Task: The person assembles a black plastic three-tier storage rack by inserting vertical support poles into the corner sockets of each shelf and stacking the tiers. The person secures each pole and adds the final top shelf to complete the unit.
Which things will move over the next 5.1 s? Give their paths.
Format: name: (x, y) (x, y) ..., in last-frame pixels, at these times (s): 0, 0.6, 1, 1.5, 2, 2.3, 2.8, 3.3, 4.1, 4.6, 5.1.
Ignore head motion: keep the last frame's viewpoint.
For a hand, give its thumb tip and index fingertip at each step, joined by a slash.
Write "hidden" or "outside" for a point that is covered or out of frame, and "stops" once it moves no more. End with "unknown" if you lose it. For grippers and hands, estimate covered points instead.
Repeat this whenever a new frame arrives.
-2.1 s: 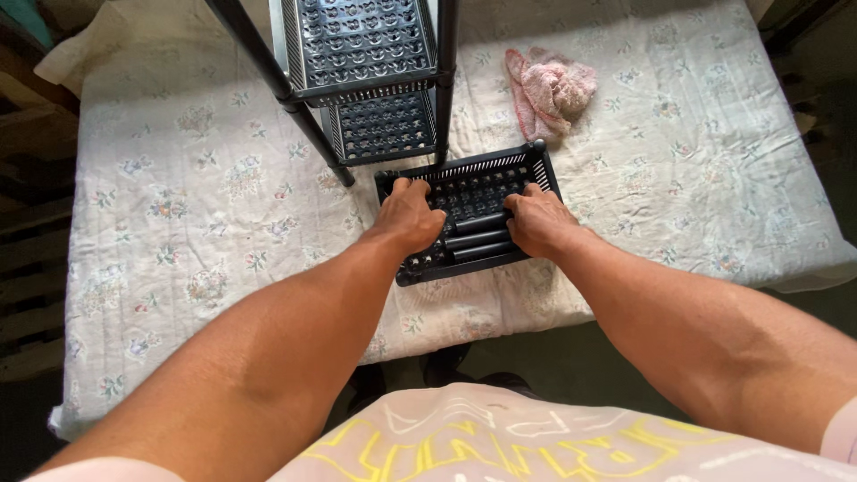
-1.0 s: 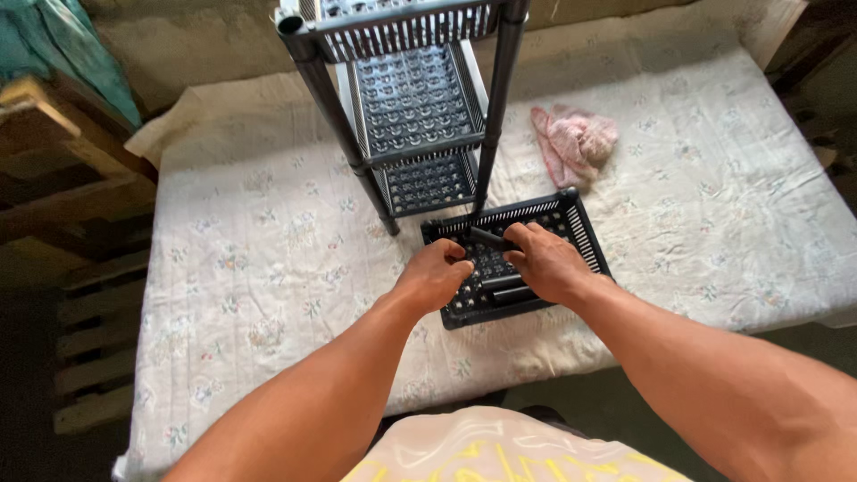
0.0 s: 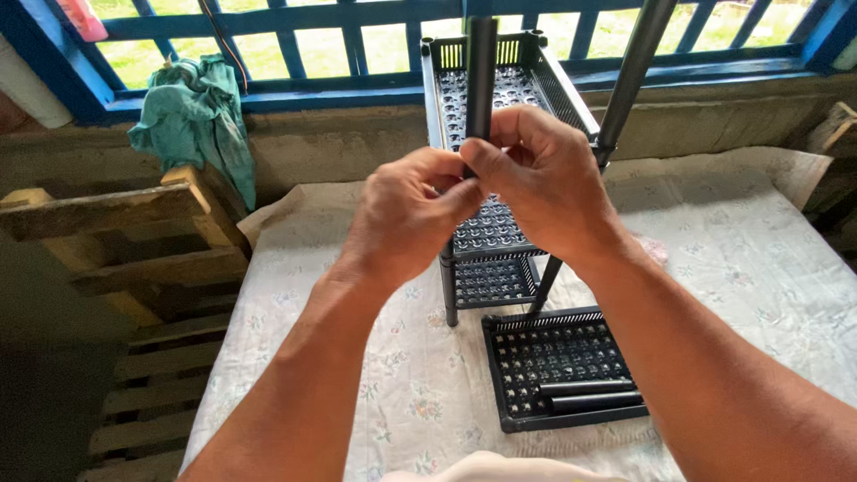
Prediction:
black plastic tiered rack: (498, 214) (498, 214) (498, 214) (498, 214) (486, 208) (486, 208) (482, 205) (484, 204) (485, 211) (475, 222) (476, 217)
black support pole: (478, 100) (469, 68) (473, 70) (449, 71) (438, 69) (429, 70) (429, 72) (430, 68) (429, 76) (426, 78) (421, 73)
left hand: (483, 184)/(477, 175) (425, 146)/(428, 162) (384, 165)/(392, 193) (417, 153)/(423, 141) (461, 142)/(446, 146) (460, 144)/(454, 149) (457, 151)/(455, 144) (466, 151)/(447, 149) (462, 173)/(452, 157) (462, 169)/(450, 163) (460, 167)/(447, 156)
right hand: (471, 149)/(476, 144) (456, 86)/(467, 88) (464, 86)/(474, 90) (439, 108)/(445, 101) (432, 118)/(434, 119) (424, 122)/(433, 122) (423, 126)/(430, 126) (422, 122)/(435, 125) (422, 130)/(434, 136) stops

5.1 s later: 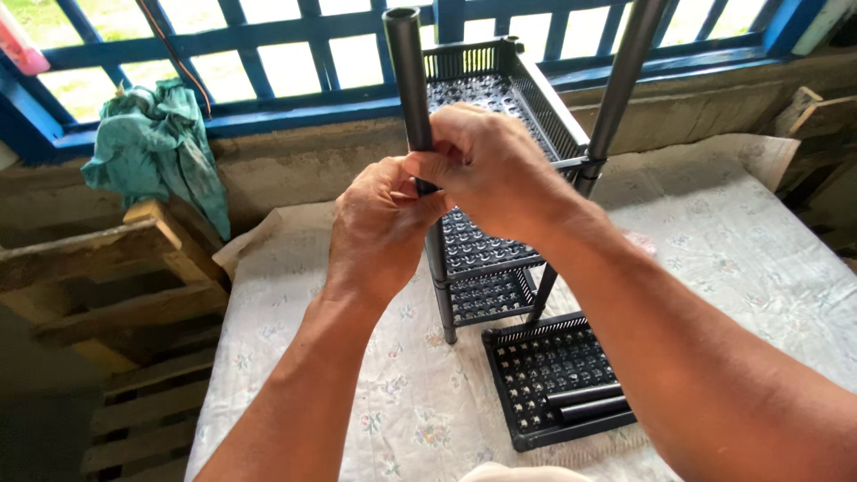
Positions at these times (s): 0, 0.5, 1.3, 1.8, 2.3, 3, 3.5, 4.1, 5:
black plastic tiered rack: (474, 238) (470, 244) (500, 172) (487, 208) (471, 205) (445, 194) (475, 201) (487, 190) (495, 193)
black support pole: (414, 102) (419, 98) (652, 58) stops
left hand: (457, 193)/(442, 181) (456, 186)/(441, 174) (431, 143)/(428, 157) (486, 142)/(470, 157) (444, 150)/(449, 180) (304, 116)/(304, 139) (376, 132)/(369, 143) (378, 123)/(383, 149) (390, 137)/(385, 141)
right hand: (412, 163)/(426, 168) (415, 164)/(428, 168) (505, 180)/(472, 223) (562, 130)/(548, 148) (608, 115)/(584, 122) (592, 49)/(566, 70) (632, 122)/(610, 137) (610, 143)/(603, 132) (619, 134)/(618, 113)

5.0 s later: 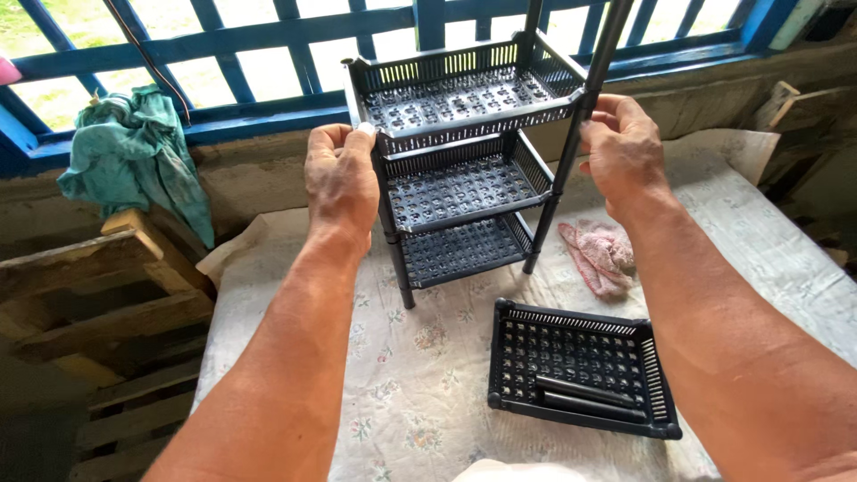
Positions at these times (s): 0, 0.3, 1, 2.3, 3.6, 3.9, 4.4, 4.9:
black support pole: (585, 390) (585, 390) (585, 390) (573, 383) (504, 272) (417, 148) (363, 43) (351, 41)
left hand: (364, 134)/(361, 139) (361, 141)/(349, 147) (416, 272)/(393, 265) (551, 368)/(531, 360) (497, 261)/(479, 257) (414, 132)/(409, 134) (382, 51)/(370, 44) (379, 69)/(368, 65)
right hand: (586, 125)/(584, 106) (583, 139)/(581, 122) (560, 259)/(558, 265) (575, 398)/(573, 379) (465, 240)/(468, 234) (437, 150)/(426, 151) (373, 110)/(376, 107) (369, 99)/(370, 95)

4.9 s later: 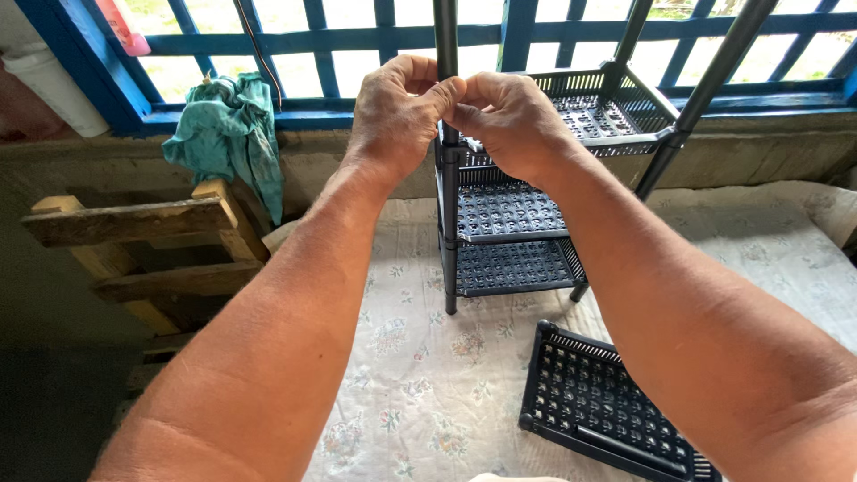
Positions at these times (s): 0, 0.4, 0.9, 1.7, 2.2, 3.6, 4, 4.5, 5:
left hand: (458, 82)/(447, 77) (461, 88)/(448, 78) (462, 88)/(447, 78) (458, 100)/(449, 90) (465, 98)/(441, 112) (462, 92)/(449, 99) (468, 108)/(438, 125) (462, 110)/(449, 123) (460, 132)/(440, 131)
right hand: (444, 108)/(445, 104) (442, 109)/(445, 107) (445, 111)/(444, 109) (442, 132)/(450, 132) (439, 132)/(439, 124) (440, 138)/(446, 135) (443, 140)/(454, 137) (443, 144)/(449, 138) (454, 156)/(458, 142)

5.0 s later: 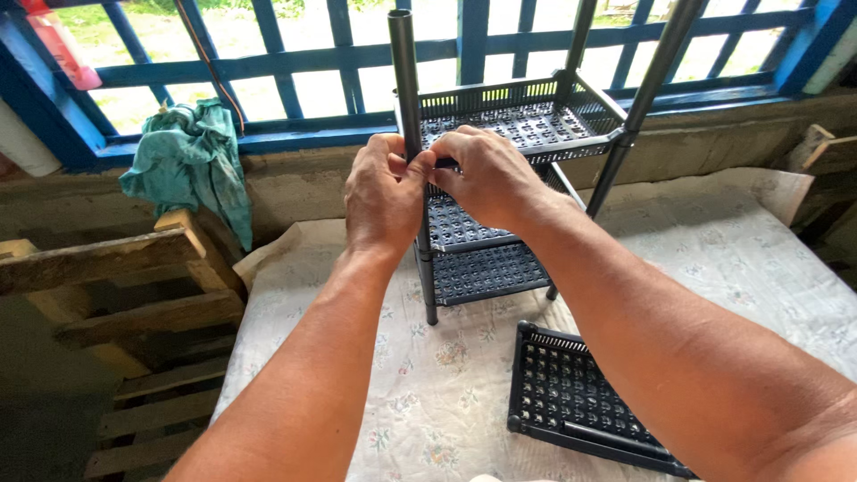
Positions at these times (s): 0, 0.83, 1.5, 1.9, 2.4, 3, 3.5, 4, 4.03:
black support pole: (406, 87) (453, 175) stops
black support pole: (616, 440) (616, 440) (616, 440) (616, 440) (609, 419) (613, 428) (590, 380) (529, 279) (524, 270)
left hand: (431, 154)/(411, 153) (460, 253)/(444, 247) (534, 362)/(523, 357) (550, 389)/(540, 383) (574, 407)/(559, 407) (585, 414)/(573, 418) (554, 353)/(548, 359) (449, 247)/(451, 251) (443, 240)/(443, 243)
right hand: (428, 177)/(430, 162) (487, 232)/(485, 225) (574, 386)/(576, 371) (591, 415)/(591, 399) (609, 428)/(610, 419) (616, 447)/(617, 441) (577, 397)/(578, 380) (506, 284)/(517, 279) (501, 276)/(512, 271)

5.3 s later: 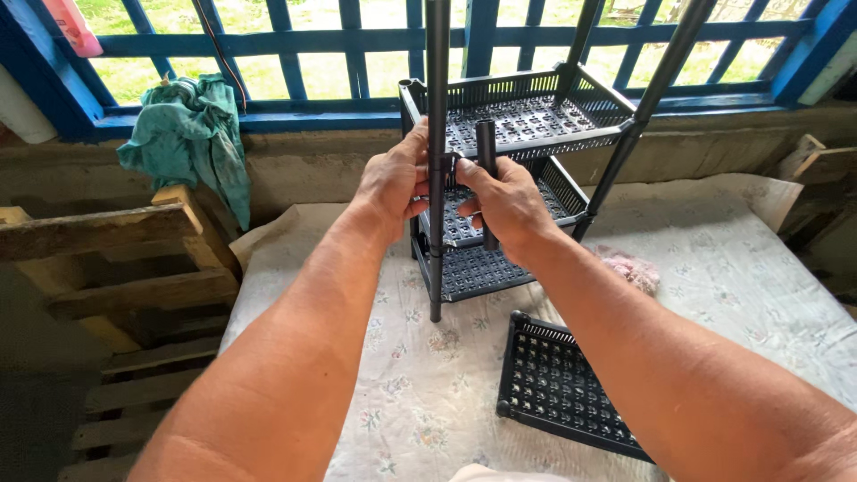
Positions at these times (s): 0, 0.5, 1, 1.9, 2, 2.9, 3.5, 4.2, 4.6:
black plastic tiered rack: (516, 167) (481, 202) (469, 209) (477, 203) (477, 202) (486, 186) (480, 192) stops
black support pole: (487, 185) (517, 180) (551, 173) (574, 181) (587, 180) (621, 172) (507, 91) (465, 61) (451, 65)
left hand: (424, 122)/(445, 155) (466, 146)/(450, 171) (421, 151)/(406, 164) (421, 141)/(402, 148) (433, 146)/(412, 152) (457, 143)/(436, 149) (422, 161)/(430, 144) (440, 125)/(444, 115) (434, 138)/(446, 123)
right hand: (461, 162)/(458, 177) (494, 149)/(494, 170) (535, 146)/(519, 163) (520, 184)/(538, 181) (541, 177)/(556, 178) (588, 156)/(593, 171) (509, 55)/(489, 103) (443, 30)/(459, 62) (424, 74)/(439, 88)

